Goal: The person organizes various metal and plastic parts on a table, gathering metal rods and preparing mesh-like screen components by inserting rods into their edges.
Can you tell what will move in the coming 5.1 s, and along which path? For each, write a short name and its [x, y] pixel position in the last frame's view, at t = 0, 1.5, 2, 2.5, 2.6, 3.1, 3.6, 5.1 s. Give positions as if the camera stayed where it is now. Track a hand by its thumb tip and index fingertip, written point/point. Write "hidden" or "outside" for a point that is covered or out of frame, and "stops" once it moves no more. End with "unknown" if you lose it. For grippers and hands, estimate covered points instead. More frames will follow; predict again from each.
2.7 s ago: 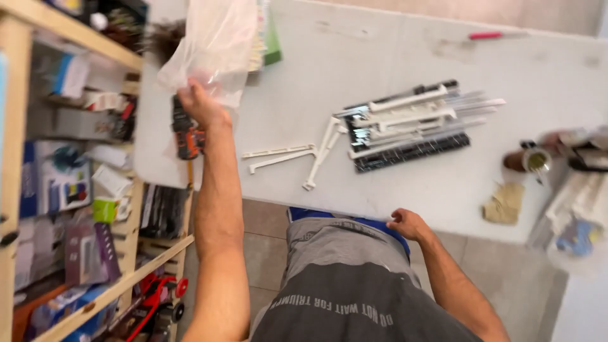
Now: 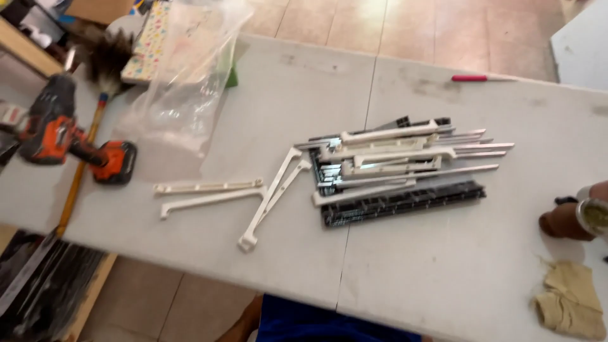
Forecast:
bunch of white plastic brackets: [252, 193] [290, 160] [278, 133] [305, 58] [303, 51] [292, 50] stops
white plastic bracket: [389, 133] [389, 133] [389, 133] [389, 133] [389, 133] [389, 133] [430, 130] [317, 78]
right hand: [402, 329]/[403, 314] [442, 295]/[442, 284] [440, 294]/[442, 280] [443, 292]/[445, 287] [443, 290]/[445, 286] [439, 281]/[439, 275] stops

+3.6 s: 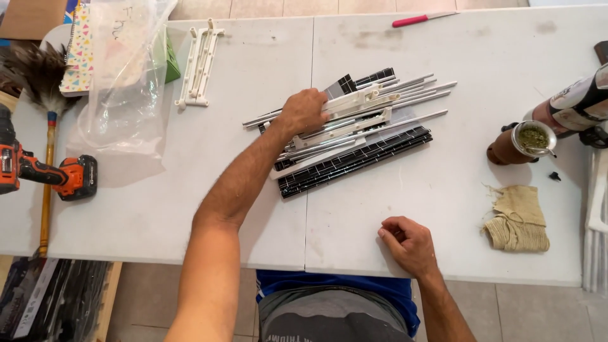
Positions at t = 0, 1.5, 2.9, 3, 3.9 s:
white plastic bracket: [342, 101] [228, 84] [222, 61] stops
pair of white plastic brackets: [353, 113] [353, 113] [347, 106] [347, 105] [250, 54]
left hand: [329, 119]/[324, 108] [232, 99]/[219, 87] [322, 110]/[324, 112] [319, 111]/[320, 114] [243, 67]/[240, 61]

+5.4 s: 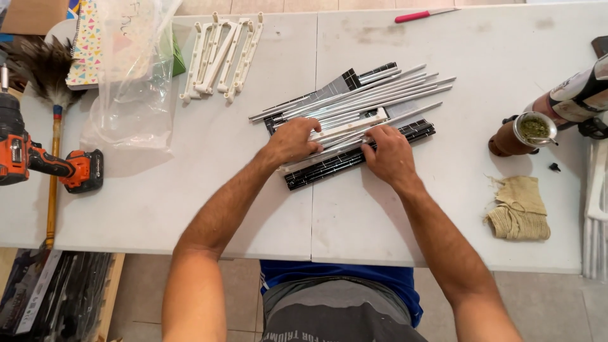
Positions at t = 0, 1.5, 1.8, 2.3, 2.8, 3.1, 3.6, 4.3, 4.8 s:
white plastic bracket: [344, 128] [255, 49] stops
white plastic bracket: [323, 157] [331, 101] [268, 52] stops
bundle of long metal rods: [363, 101] [363, 101] [363, 101] [363, 101] [363, 101] [363, 101] [339, 112] [344, 106] [341, 92]
stack of black patterned fabric panels: [348, 130] [348, 130] [348, 130] [348, 130] [349, 137] [347, 144] stops
left hand: [320, 148]/[317, 132] [320, 140]/[317, 126] [269, 74]/[264, 61] [324, 105]/[323, 93] [331, 131]/[319, 111] [326, 154]/[308, 139] [334, 136]/[320, 134] [353, 103]/[345, 103] [358, 115]/[343, 81]
right hand: [362, 147]/[365, 136] [397, 119]/[416, 100] [393, 189]/[404, 170] [385, 205]/[394, 194] [358, 175]/[367, 149] [377, 147]/[373, 133] [360, 133]/[358, 127] [338, 97]/[351, 100] [342, 51]/[338, 61]

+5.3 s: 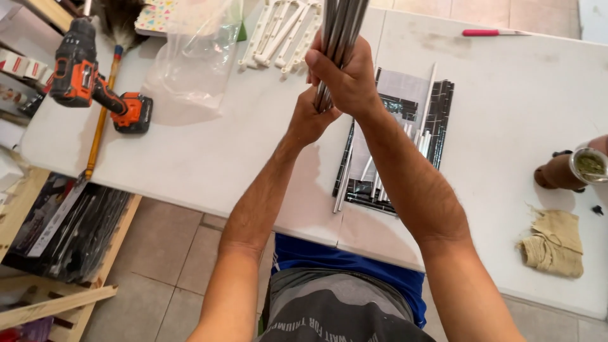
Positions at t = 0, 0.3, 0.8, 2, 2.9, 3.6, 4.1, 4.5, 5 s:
bundle of long metal rods: [338, 43] [324, 47] [313, 52] [517, 99] [534, 107] [531, 101] [529, 99] [523, 103] [523, 103]
long metal rod: [425, 119] [425, 119] [425, 119] [431, 89] [488, 110] [511, 98] stops
pair of long metal rods: [345, 171] [345, 171] [345, 171] [345, 171] [345, 171] [345, 171] [345, 171] [345, 171] [353, 146]
left hand: [341, 106]/[324, 110] [333, 114]/[317, 120] [359, 133]/[350, 129] [444, 82]/[434, 86] [493, 103]/[492, 92] [549, 133]/[516, 116] [500, 104]/[498, 76] [356, 129]/[350, 122] [357, 134]/[350, 129]
right hand: [308, 50]/[314, 60] [296, 70]/[303, 73] [298, 108]/[303, 94] [504, 118]/[516, 120] [509, 147]/[517, 140] [500, 159]/[517, 141] [486, 153]/[515, 136] [406, 146]/[414, 132] [392, 142]/[401, 133]

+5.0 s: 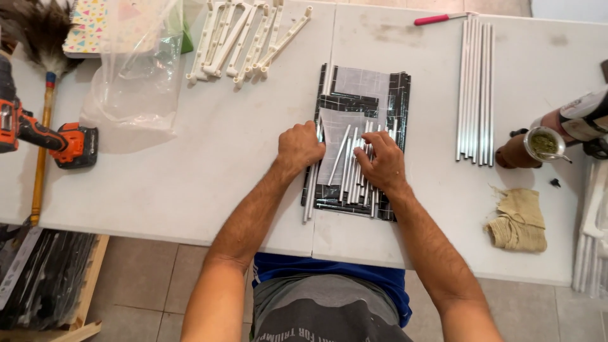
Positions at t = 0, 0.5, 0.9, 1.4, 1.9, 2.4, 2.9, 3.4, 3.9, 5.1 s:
pair of long metal rods: [314, 157] [336, 106] [453, 120] [452, 95] stops
stack of black patterned fabric panels: [357, 141] [357, 141] [357, 141] [357, 141] [355, 141] [357, 112] [366, 63] stops
small gray mesh panel with black edges: [337, 147] [337, 147] [337, 147] [337, 147] [337, 147] [337, 147] [337, 147] [350, 67] [359, 49] [333, 180]
left hand: [319, 142]/[312, 138] [337, 104]/[341, 100] [401, 147]/[395, 120] [327, 191]/[334, 176] [315, 212]/[317, 182] [326, 171]/[320, 150] [334, 117]/[331, 97] [341, 62]/[327, 52] [344, 42]/[340, 35] [339, 83]/[332, 84]
right hand: [354, 146]/[362, 136] [372, 171]/[373, 152] [425, 162]/[442, 141] [439, 142]/[442, 140] [409, 167]/[420, 148] [382, 182]/[395, 159] [391, 125]/[405, 107] [386, 126]/[404, 107] [386, 127]/[404, 108] [366, 206]/[373, 185]

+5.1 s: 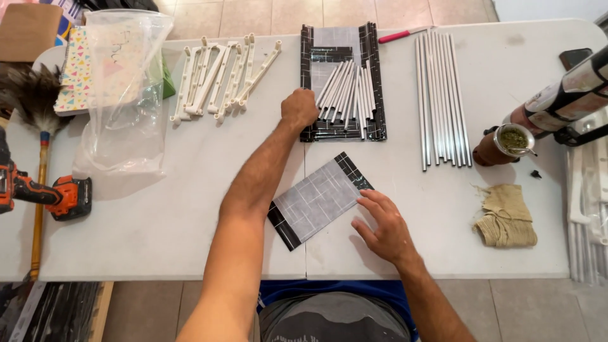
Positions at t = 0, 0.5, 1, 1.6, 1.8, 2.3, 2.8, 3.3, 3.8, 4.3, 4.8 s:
small gray mesh panel with black edges: [319, 200] [324, 203] [317, 211] [334, 231] [339, 233] [345, 243] [334, 240] [331, 241] [338, 239] [329, 227] [332, 223]
short metal rod: hidden [335, 191] [388, 166] [378, 169] [357, 185] [371, 191] [376, 195] [377, 192] [376, 190] [380, 187] [331, 176]
left hand: [317, 107]/[312, 108] [320, 190]/[325, 179] [346, 189]/[359, 173] [341, 194]/[349, 180] [340, 194]/[345, 183] [340, 199]/[345, 189] [342, 204]/[349, 193] [342, 205]/[350, 194] [349, 195]/[354, 185] [354, 192]/[349, 186] [361, 178]/[357, 177]
right hand: [354, 222]/[358, 200] [370, 207]/[371, 192] [397, 182]/[389, 173] [373, 186]/[374, 180] [352, 197]/[356, 198] [378, 193]/[373, 188] [383, 193]/[379, 190] [384, 189]/[380, 187] [386, 188]/[387, 184] [379, 190]/[381, 179] [366, 167]/[359, 153]

